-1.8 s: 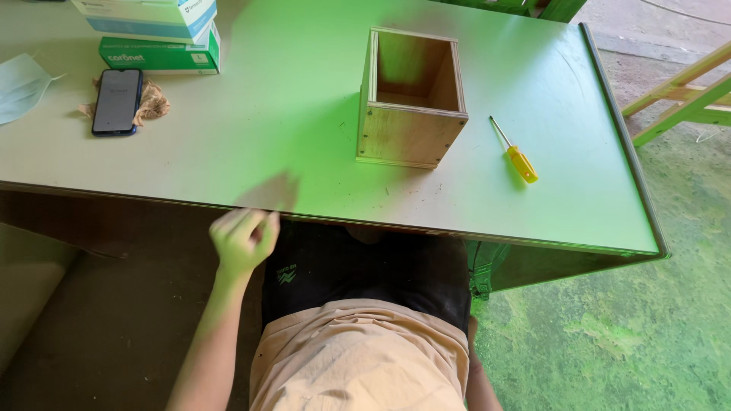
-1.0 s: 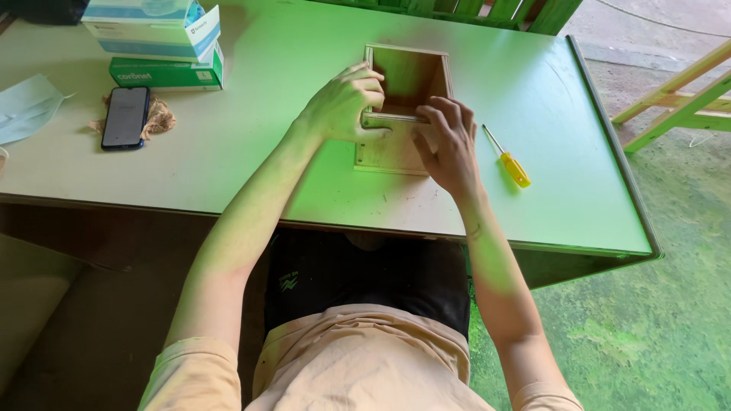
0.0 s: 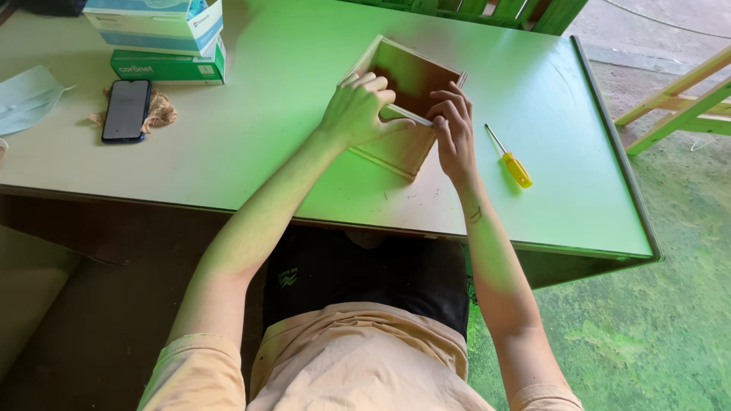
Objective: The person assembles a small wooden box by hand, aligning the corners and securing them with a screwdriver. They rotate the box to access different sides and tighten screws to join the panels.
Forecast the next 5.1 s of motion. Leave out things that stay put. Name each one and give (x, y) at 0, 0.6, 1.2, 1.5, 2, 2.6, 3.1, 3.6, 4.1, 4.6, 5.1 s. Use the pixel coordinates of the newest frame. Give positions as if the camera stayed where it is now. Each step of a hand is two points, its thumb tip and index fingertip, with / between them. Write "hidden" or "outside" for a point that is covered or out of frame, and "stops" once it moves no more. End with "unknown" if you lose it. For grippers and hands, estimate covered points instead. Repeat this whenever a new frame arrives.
small wooden box: (403, 107) (403, 108) (399, 108) (408, 101) (407, 124) (406, 127) (411, 93) (403, 102) stops
left hand: (416, 128)/(381, 113) (419, 107)/(392, 91) (356, 54)/(356, 55) (357, 79)/(354, 45) (358, 119)/(349, 70) (364, 136)/(346, 72) (370, 85)/(377, 78) (362, 84)/(349, 84) (369, 52)/(369, 43) (430, 132)/(399, 117) (426, 136)/(392, 115)
right hand: (437, 115)/(427, 118) (451, 108)/(443, 86) (449, 88)/(431, 88) (458, 104)/(459, 76) (456, 140)/(466, 111) (459, 146)/(466, 122) (457, 85)/(440, 77) (452, 83)/(428, 82) (448, 106)/(449, 98) (437, 135)/(452, 107) (452, 157)/(457, 134)

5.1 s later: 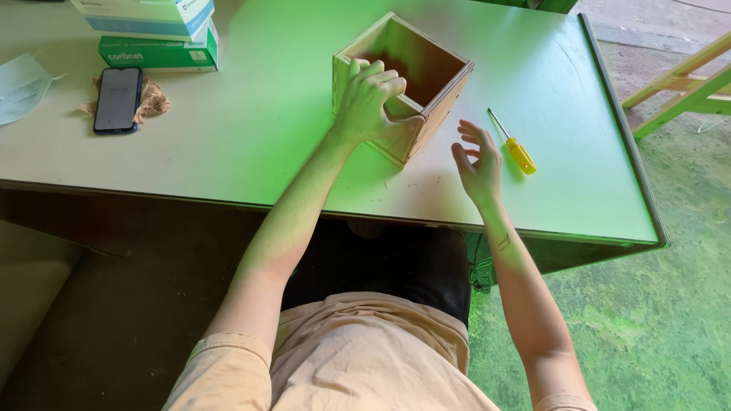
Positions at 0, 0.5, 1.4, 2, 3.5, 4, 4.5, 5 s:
yellow-handled screwdriver: (513, 144) (513, 144) (519, 136) (479, 158) (478, 157) (475, 158) (466, 155) (470, 150)
left hand: (427, 124)/(392, 103) (422, 115)/(386, 103) (425, 116)/(390, 102) (400, 90)/(387, 103) (402, 86)/(398, 96) (398, 85)/(393, 96) (400, 74)/(394, 87) (401, 76)/(392, 89)
right hand: (454, 145)/(459, 121) (457, 154)/(454, 140) (517, 139)/(520, 137) (478, 162)/(476, 150) (476, 163)/(479, 150) (473, 165)/(459, 170) (462, 163)/(464, 142) (473, 151)/(455, 159)

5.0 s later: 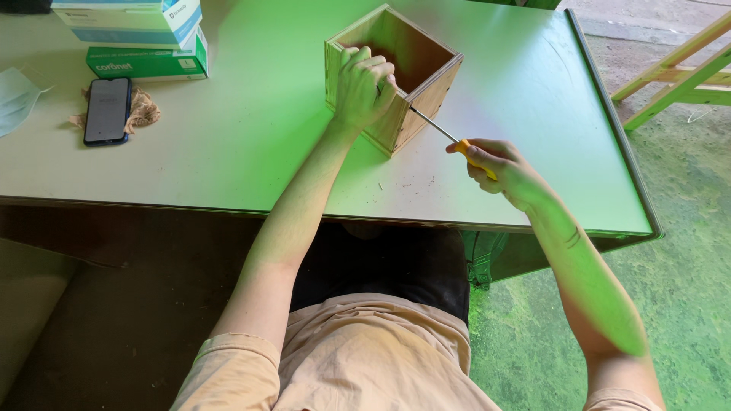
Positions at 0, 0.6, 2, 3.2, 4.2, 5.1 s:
right hand: (466, 147)/(448, 156) (470, 144)/(450, 155) (463, 156)/(461, 137) (468, 153)/(455, 150) (467, 159)/(465, 137) (468, 153)/(461, 146)

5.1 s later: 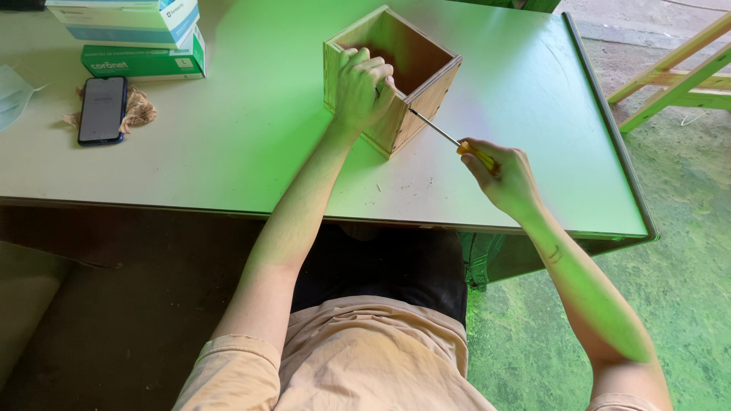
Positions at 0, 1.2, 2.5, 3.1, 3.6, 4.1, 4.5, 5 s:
right hand: (465, 155)/(458, 148) (458, 161)/(459, 140) (467, 149)/(446, 160) (473, 149)/(450, 164) (463, 160)/(461, 140) (475, 150)/(455, 158) (464, 161)/(461, 138) (469, 151)/(450, 164)

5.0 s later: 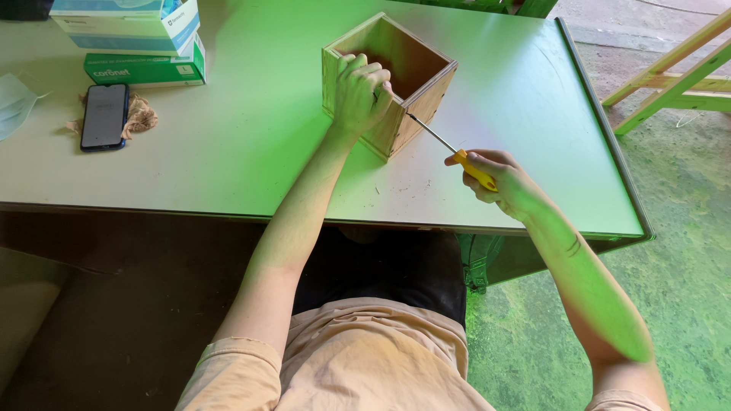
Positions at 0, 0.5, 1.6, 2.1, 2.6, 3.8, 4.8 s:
right hand: (466, 155)/(448, 167) (458, 167)/(459, 144) (479, 149)/(463, 155) (466, 161)/(464, 147) (480, 152)/(465, 160) (467, 170)/(464, 152) (476, 160)/(466, 148)

